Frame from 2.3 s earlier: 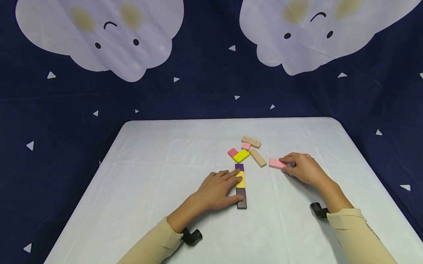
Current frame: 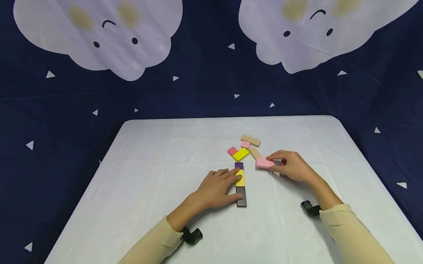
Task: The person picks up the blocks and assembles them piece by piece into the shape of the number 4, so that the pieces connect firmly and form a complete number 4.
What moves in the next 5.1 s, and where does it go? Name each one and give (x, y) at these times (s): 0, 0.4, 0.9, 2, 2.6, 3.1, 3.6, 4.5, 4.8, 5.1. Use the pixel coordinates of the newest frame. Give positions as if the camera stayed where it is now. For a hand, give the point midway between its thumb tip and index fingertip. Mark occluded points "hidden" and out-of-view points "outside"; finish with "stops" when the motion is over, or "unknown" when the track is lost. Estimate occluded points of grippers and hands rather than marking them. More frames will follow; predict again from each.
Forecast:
light pink rectangular block: (265, 164) (256, 167) (253, 167) (252, 168) (249, 168) stops
plain long wooden block: (256, 154) (256, 154) (256, 154) (256, 154) (256, 154) (255, 153) (258, 152) (249, 150) (246, 150) (242, 151)
bright yellow rectangular block: (241, 154) (241, 154) (241, 154) (241, 154) (241, 154) (241, 154) (241, 154) (238, 155) (235, 155) (233, 156)
light pink square block: (246, 144) (246, 144) (246, 144) (246, 144) (246, 144) (246, 144) (246, 144) (242, 143) (239, 142) (238, 141)
right hand: (269, 164) (259, 168) (255, 168) (254, 166) (262, 156) (259, 155) (262, 153) (251, 150) (247, 153) (245, 154)

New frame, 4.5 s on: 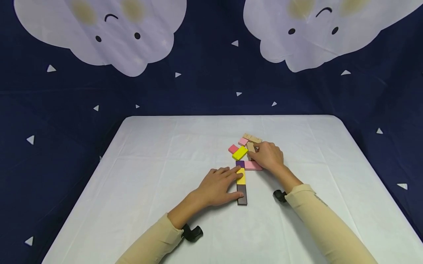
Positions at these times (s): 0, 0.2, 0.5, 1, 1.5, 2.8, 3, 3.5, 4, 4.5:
plain long wooden block: (251, 149) (248, 149) (244, 150) (242, 151) stops
bright yellow rectangular block: (240, 153) (237, 153) (234, 154) (232, 155) stops
coral pink square block: (233, 149) (231, 148) (229, 148) (228, 148) stops
right hand: (253, 149) (249, 151) (246, 153) (243, 148) (242, 150) (241, 152) (243, 154) (242, 156) (244, 163) (242, 174)

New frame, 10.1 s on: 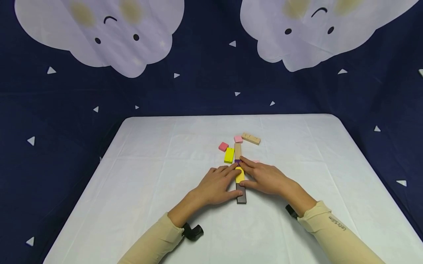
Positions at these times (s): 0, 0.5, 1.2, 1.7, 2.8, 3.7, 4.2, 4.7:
left hand: (242, 182) (242, 181) (239, 169) (237, 159) (237, 142) (234, 140) (232, 144) (233, 148)

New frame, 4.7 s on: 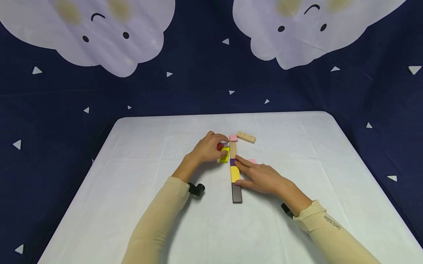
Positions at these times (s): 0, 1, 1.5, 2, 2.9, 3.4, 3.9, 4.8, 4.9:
bright yellow rectangular block: (225, 155) (225, 154) (226, 154) (221, 160) stops
left hand: (228, 147) (227, 156) (228, 156) (224, 161) (221, 162) (219, 161) (220, 161) (215, 161) (216, 161)

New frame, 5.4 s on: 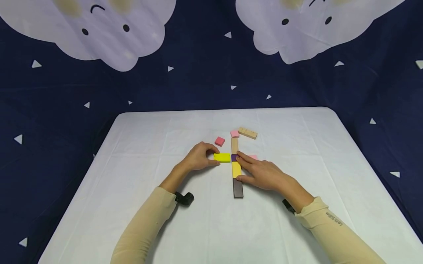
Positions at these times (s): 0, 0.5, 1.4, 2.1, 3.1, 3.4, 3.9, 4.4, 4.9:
coral pink square block: (219, 142) (219, 142) (219, 142) (220, 141) (217, 142) (215, 145) (211, 149) (208, 155) (209, 157)
left hand: (219, 159) (221, 160) (221, 154) (220, 141) (219, 142) (216, 145) (212, 151) (210, 156) (210, 159)

